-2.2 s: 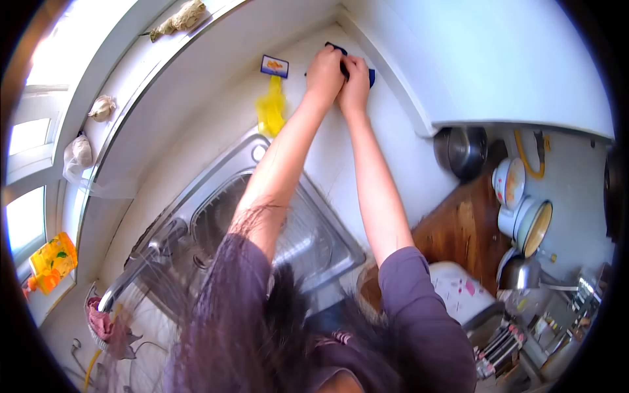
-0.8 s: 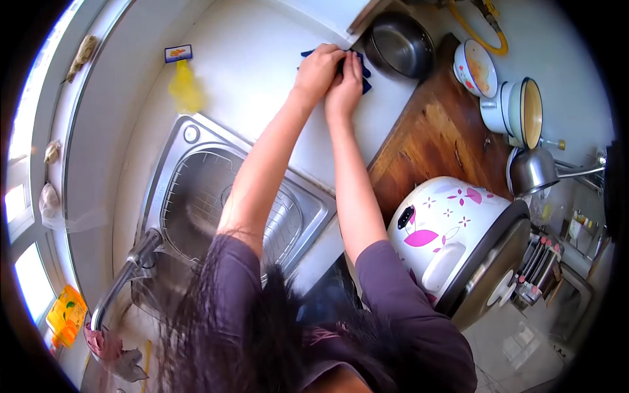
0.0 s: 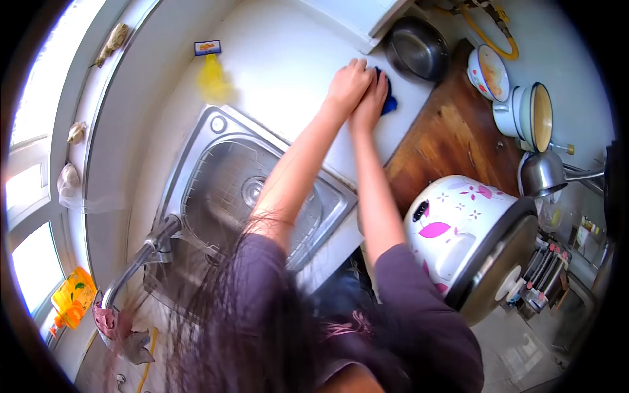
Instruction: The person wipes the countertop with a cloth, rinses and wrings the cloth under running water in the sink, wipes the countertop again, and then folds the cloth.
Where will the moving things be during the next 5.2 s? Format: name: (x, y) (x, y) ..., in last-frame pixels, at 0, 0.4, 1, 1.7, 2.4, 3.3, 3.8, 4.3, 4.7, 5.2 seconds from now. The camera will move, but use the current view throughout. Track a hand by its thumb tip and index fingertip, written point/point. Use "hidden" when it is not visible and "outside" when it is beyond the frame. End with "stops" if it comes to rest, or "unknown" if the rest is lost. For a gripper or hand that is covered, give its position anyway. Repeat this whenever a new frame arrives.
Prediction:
blue cloth: (383, 94) (310, 132) (256, 57) (266, 44) (321, 192) (171, 317) (166, 320) (169, 313) (181, 316) (184, 312)
yellow mesh scrubber with label: (213, 77) (213, 77) (198, 62) stops
chrome faucet lever handle: (159, 253) (159, 253) (159, 253) (159, 253) (159, 253) (158, 259) (158, 271) (151, 314) stops
left hand: (371, 83)/(369, 82) (286, 137)/(287, 130) (234, 69)/(234, 68) (242, 53)/(244, 49) (313, 205)/(309, 202) (163, 317)/(164, 309) (151, 315)/(155, 314) (156, 312)/(161, 309) (174, 314)/(183, 308) (191, 305)/(206, 293)
right hand: (361, 81)/(375, 70) (300, 140)/(292, 123) (244, 73)/(235, 63) (253, 52)/(247, 44) (322, 204)/(315, 189) (162, 259)/(153, 248) (165, 274)/(152, 259) (157, 316)/(150, 308) (183, 324)/(173, 316) (175, 311)/(181, 309)

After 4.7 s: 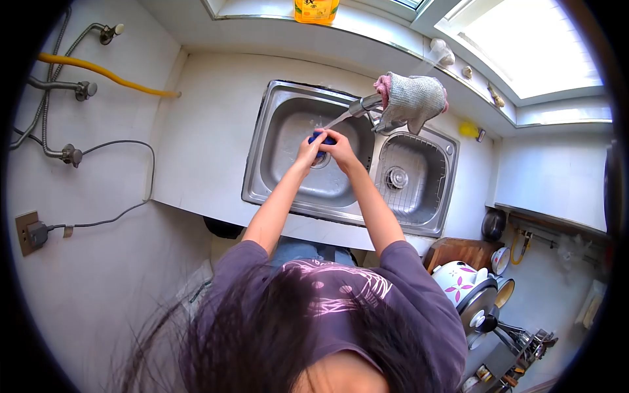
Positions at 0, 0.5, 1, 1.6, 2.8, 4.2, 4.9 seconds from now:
blue cloth: (321, 142) (325, 146) (314, 151) (329, 149) (327, 168) (314, 156) (322, 142)
left hand: (324, 135)/(322, 142) (308, 149)/(312, 160) (309, 129)/(312, 134) (324, 133)/(341, 141) (318, 130)/(322, 135) (327, 151)/(326, 151) (320, 138)/(317, 127)
right hand: (316, 146)/(316, 133) (325, 135)/(324, 141) (329, 173)/(330, 171) (327, 160)/(327, 152) (349, 198)/(343, 190) (335, 151)/(324, 131) (321, 143)/(322, 151)

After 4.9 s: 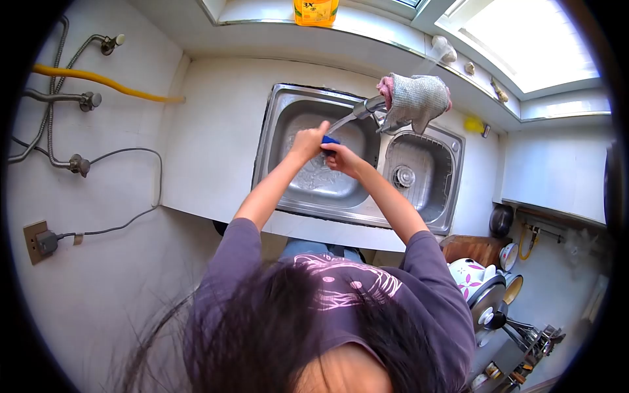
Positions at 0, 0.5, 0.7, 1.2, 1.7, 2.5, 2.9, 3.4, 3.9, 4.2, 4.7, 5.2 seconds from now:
blue cloth: (328, 143) (309, 150) (314, 159) (344, 169) (343, 160) (315, 149) (326, 123) (360, 89) (317, 74) (227, 100) (254, 101) (239, 136)
left hand: (326, 140)/(323, 129) (316, 153)/(312, 155) (324, 162)/(318, 161) (344, 155)/(347, 148) (340, 164)/(337, 147) (311, 128)/(313, 127) (316, 122)/(318, 124) (346, 82)/(344, 83) (275, 80)/(278, 76) (228, 99)/(227, 94) (233, 113)/(234, 108) (210, 161)/(210, 157)
right hand: (327, 145)/(329, 153) (352, 121)/(356, 111) (330, 155)/(319, 144) (337, 171)/(340, 173) (343, 176)/(343, 168) (317, 143)/(322, 135) (334, 129)/(337, 127) (359, 97)/(370, 83) (311, 83)/(317, 74) (235, 113)/(233, 106) (259, 105)/(255, 101) (249, 148)/(238, 138)

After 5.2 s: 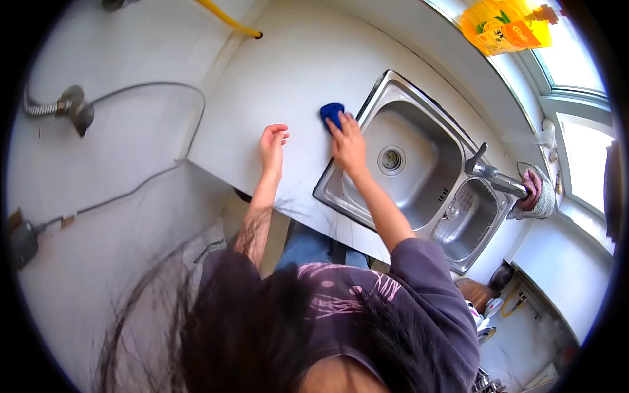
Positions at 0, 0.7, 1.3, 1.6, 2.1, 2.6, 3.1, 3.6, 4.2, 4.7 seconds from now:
blue cloth: (332, 116) (304, 186) (212, 234) (201, 257) (348, 239) (436, 211) (439, 211) (452, 229) (435, 228) (454, 240)
left hand: (283, 133)/(283, 127) (273, 225)/(276, 223) (204, 258)/(202, 248) (190, 255)/(197, 243) (344, 213)/(344, 213) (438, 180)/(435, 195) (429, 208)/(435, 188) (446, 234)/(448, 212) (406, 225)/(415, 206) (406, 221)/(406, 211)
right hand: (339, 136)/(331, 119) (306, 204)/(298, 188) (214, 231)/(209, 221) (201, 266)/(206, 256) (355, 247)/(358, 241) (451, 209)/(436, 211) (452, 222)/(456, 211) (461, 237)/(463, 224) (478, 234)/(474, 225) (524, 250)/(524, 240)

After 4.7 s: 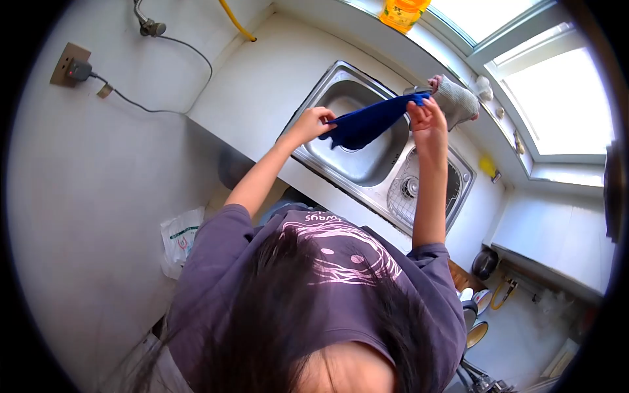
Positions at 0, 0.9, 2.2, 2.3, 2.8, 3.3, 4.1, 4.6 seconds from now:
blue cloth: (369, 122) (273, 108) (251, 112) (239, 110) (232, 79) (258, 126) (262, 116) (258, 131)
left hand: (334, 126)/(334, 119) (241, 128)/(228, 129) (232, 129)/(230, 134) (224, 120)/(220, 125) (213, 80)/(215, 80) (244, 146)/(240, 147) (258, 130)/(249, 130) (244, 128)/(247, 129)
right hand: (427, 102)/(424, 96) (343, 119)/(342, 119) (274, 128)/(277, 128) (269, 117)/(273, 116) (262, 67)/(266, 65) (286, 139)/(289, 138) (269, 123)/(271, 121) (279, 123)/(277, 126)

